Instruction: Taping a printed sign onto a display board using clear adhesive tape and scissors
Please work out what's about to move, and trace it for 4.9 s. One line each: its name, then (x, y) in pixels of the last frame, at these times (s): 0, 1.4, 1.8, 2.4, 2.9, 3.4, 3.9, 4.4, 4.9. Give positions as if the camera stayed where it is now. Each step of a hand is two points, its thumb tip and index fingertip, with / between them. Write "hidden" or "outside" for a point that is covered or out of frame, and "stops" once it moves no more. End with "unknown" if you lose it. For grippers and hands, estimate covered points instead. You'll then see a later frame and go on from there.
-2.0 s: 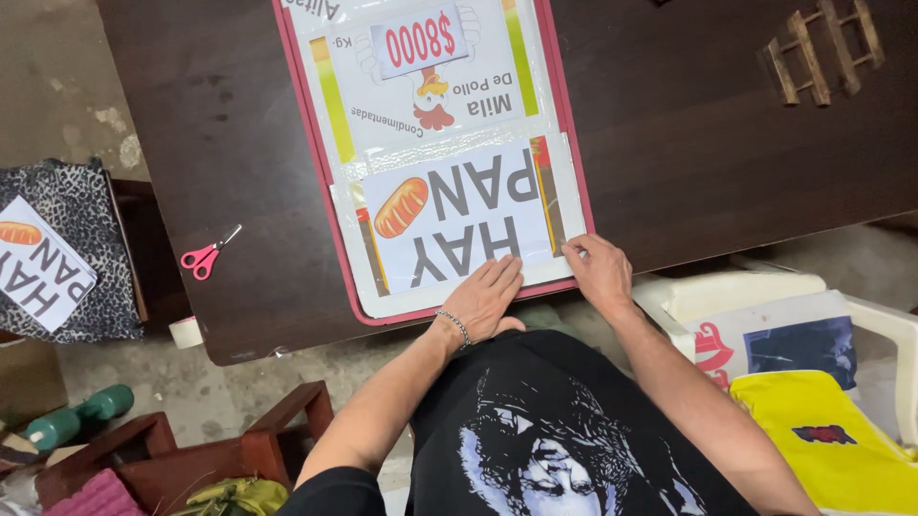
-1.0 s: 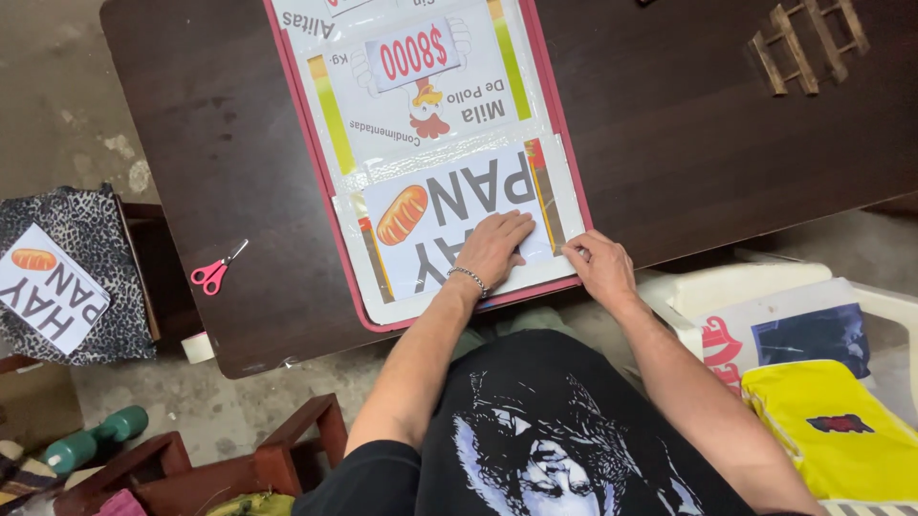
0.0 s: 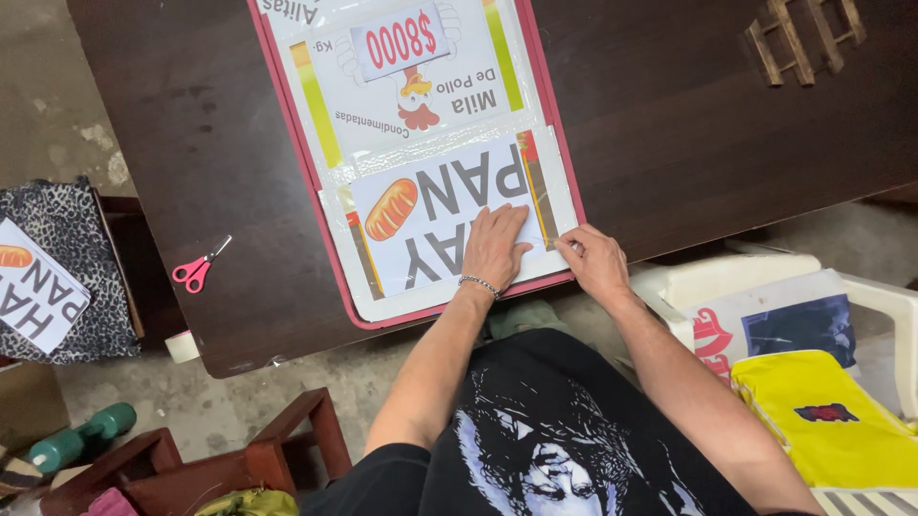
left hand: (534, 247)/(527, 207) (537, 303)/(529, 262) (531, 314)/(521, 271) (546, 312)/(533, 266) (552, 312)/(540, 261) (543, 317)/(532, 265) (554, 323)/(540, 255) (582, 322)/(549, 249) (594, 316)/(556, 242)
right hand: (558, 246)/(560, 246) (557, 244)/(559, 246) (556, 244)/(559, 245) (555, 243)/(558, 245) (557, 244)/(558, 245) (557, 245)/(558, 245) (557, 246)/(558, 244) (575, 255)/(573, 245) (601, 257)/(595, 236)

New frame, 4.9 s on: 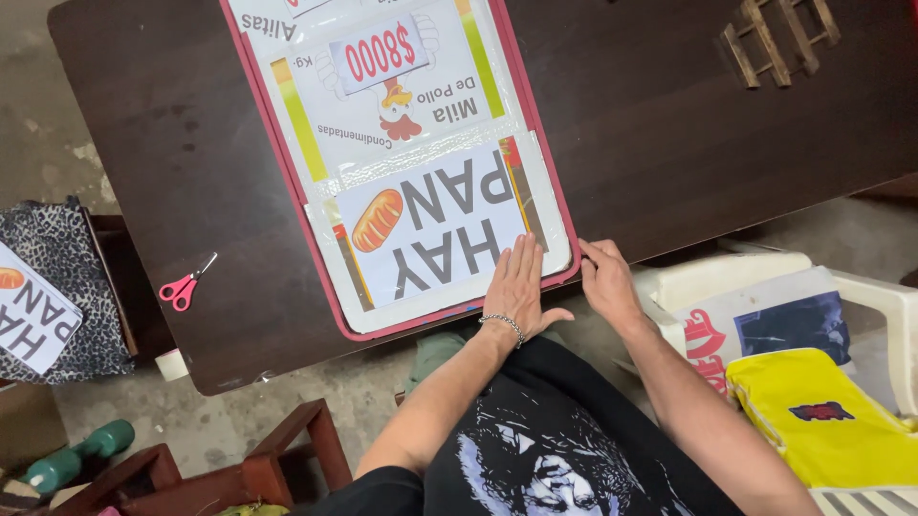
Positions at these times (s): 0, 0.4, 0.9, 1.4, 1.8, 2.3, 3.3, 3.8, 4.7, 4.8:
left hand: (578, 321)/(538, 247) (597, 312)/(555, 235) (577, 324)/(553, 245) (378, 345)/(364, 334) (359, 327)/(344, 332) stops
right hand: (585, 261)/(579, 240) (592, 267)/(579, 240) (596, 262)/(590, 230) (437, 323)/(428, 290) (425, 329)/(407, 288) (415, 326)/(394, 285) (408, 327)/(391, 287) (418, 329)/(405, 292) (414, 328)/(397, 291) (413, 328)/(394, 291)

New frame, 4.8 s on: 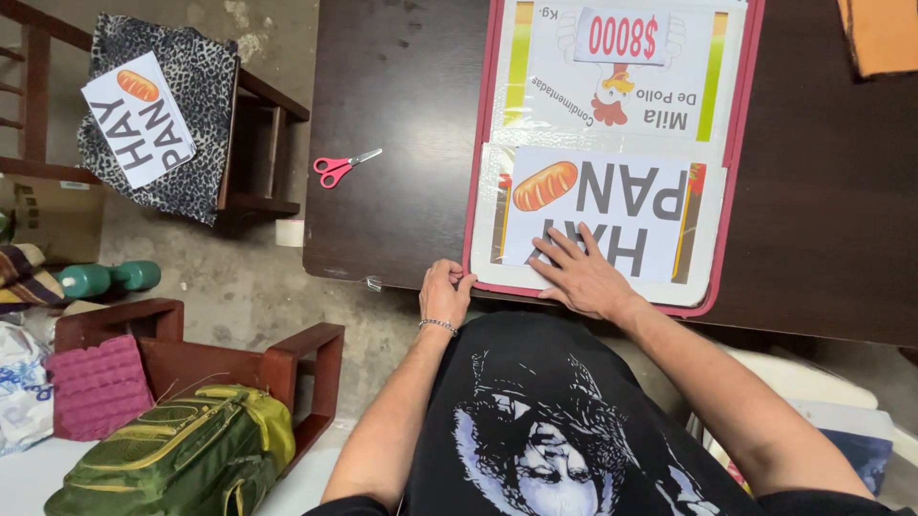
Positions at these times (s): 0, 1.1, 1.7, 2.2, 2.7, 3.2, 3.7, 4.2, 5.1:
left hand: (476, 279)/(460, 275) (493, 250)/(509, 222) (455, 257)/(445, 234) (449, 279)/(437, 257) (453, 267)/(440, 245) (458, 274)/(446, 253) (438, 261)/(434, 250) (437, 260)/(434, 250) (482, 257)/(504, 231)
right hand: (537, 300)/(529, 259) (538, 282)/(527, 251) (502, 217)/(503, 220) (500, 219)/(508, 227) (497, 230)/(502, 236) (505, 249)/(501, 242) (495, 212)/(500, 238) (478, 230)/(493, 250) (525, 304)/(531, 300)

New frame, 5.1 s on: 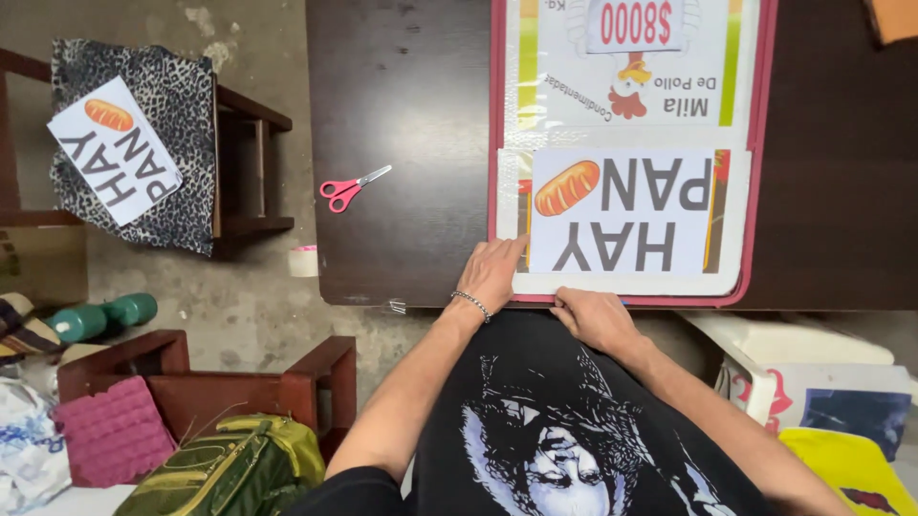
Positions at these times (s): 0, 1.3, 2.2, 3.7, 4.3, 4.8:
left hand: (507, 268)/(528, 240) (520, 256)/(503, 222) (502, 272)/(504, 248) (498, 274)/(504, 253) (494, 270)/(500, 249) (559, 325)/(558, 294)
right hand: (556, 311)/(562, 306) (555, 312)/(562, 310) (561, 304)/(556, 270) (552, 293)/(535, 262) (544, 268)/(543, 230) (574, 329)/(571, 288)

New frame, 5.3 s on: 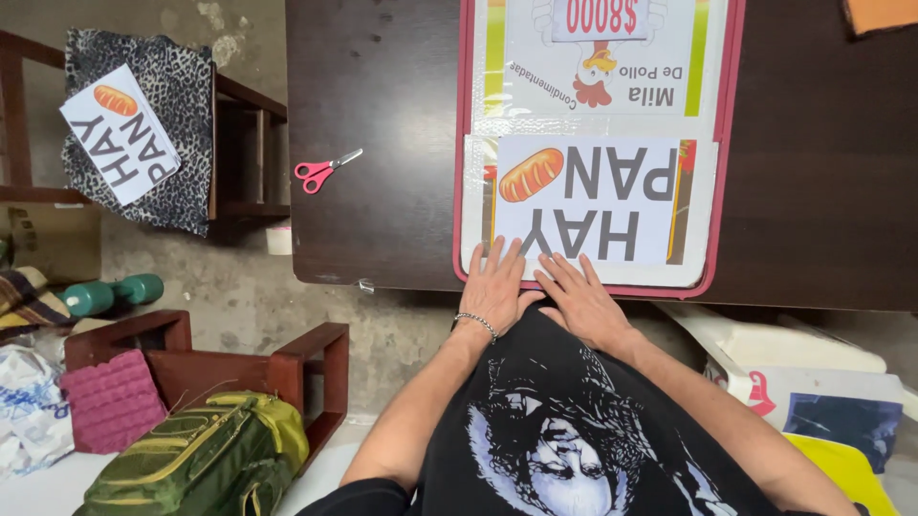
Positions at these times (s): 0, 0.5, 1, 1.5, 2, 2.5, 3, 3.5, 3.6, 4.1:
left hand: (545, 296)/(522, 258) (559, 314)/(533, 272) (561, 311)/(529, 263) (555, 299)/(510, 252) (547, 291)/(504, 250) (550, 295)/(493, 256) (557, 309)/(522, 249) (539, 293)/(488, 245) (540, 294)/(496, 247) (542, 306)/(503, 263)

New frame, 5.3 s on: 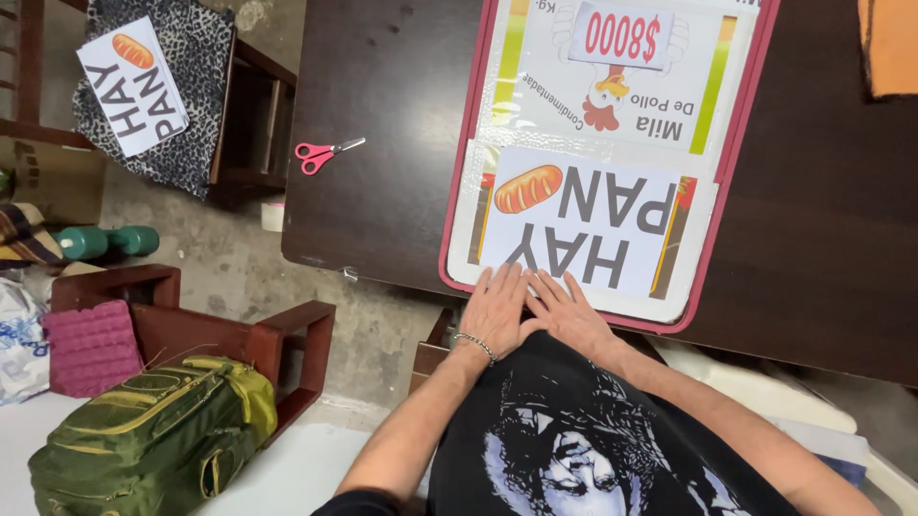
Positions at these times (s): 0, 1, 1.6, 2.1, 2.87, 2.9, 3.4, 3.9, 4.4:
left hand: (548, 324)/(523, 274) (541, 331)/(515, 284) (557, 300)/(502, 261) (534, 300)/(510, 261) (523, 313)/(483, 260) (522, 313)/(482, 261) (521, 315)/(484, 255) (511, 301)/(477, 258) (519, 318)/(490, 277)
right hand: (524, 329)/(520, 289) (583, 301)/(604, 257) (634, 291)/(678, 250) (640, 293)/(679, 251) (656, 296)/(700, 263) stops

